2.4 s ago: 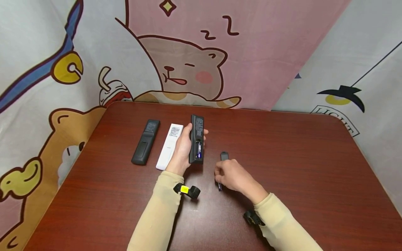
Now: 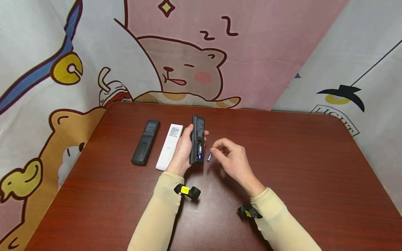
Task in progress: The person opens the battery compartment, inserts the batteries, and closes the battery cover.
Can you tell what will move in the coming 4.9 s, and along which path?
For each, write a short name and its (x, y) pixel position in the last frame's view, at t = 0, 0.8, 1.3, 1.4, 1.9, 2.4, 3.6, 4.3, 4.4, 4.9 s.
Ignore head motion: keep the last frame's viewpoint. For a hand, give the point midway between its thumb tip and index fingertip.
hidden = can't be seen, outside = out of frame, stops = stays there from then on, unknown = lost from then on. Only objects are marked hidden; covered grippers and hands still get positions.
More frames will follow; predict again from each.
blue and silver battery: (209, 157) (203, 154) (202, 153) (202, 152) (201, 154) (199, 153) (199, 150) stops
right hand: (217, 150) (213, 146) (210, 144) (209, 144) (207, 145) (205, 145) (203, 145) (203, 145) (204, 144) (206, 148)

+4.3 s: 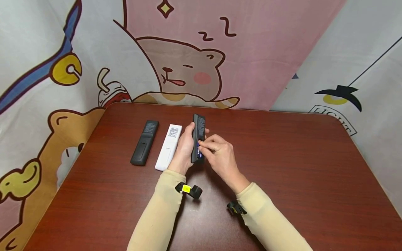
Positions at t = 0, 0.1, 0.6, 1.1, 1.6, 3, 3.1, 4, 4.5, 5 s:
right hand: (202, 144) (203, 144) (204, 148) (212, 147) (219, 149) (226, 156) (226, 156) (225, 152) (225, 150) (223, 147)

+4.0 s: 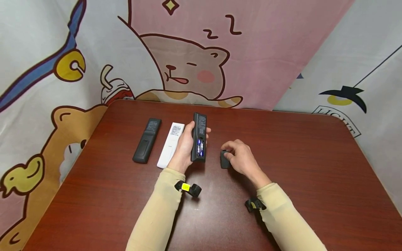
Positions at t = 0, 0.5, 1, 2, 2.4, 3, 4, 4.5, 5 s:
black battery cover: (224, 160) (224, 157) (222, 155) (215, 148) (212, 148) (206, 149) stops
right hand: (228, 152) (228, 150) (226, 146) (222, 141) (220, 140) (213, 141) (211, 141) (213, 144) (213, 147)

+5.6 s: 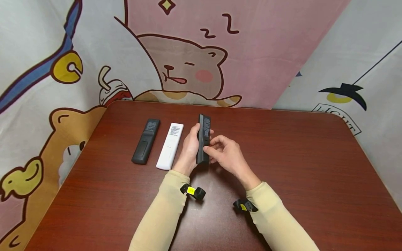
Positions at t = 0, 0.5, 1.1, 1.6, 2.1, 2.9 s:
black remote control: (203, 139) (206, 138) (210, 139) (216, 138) (226, 137) (242, 135)
left hand: (210, 127) (211, 126) (212, 129) (212, 128) (205, 125) (198, 123)
right hand: (211, 148) (211, 149) (216, 150) (223, 148) (234, 145) (251, 144)

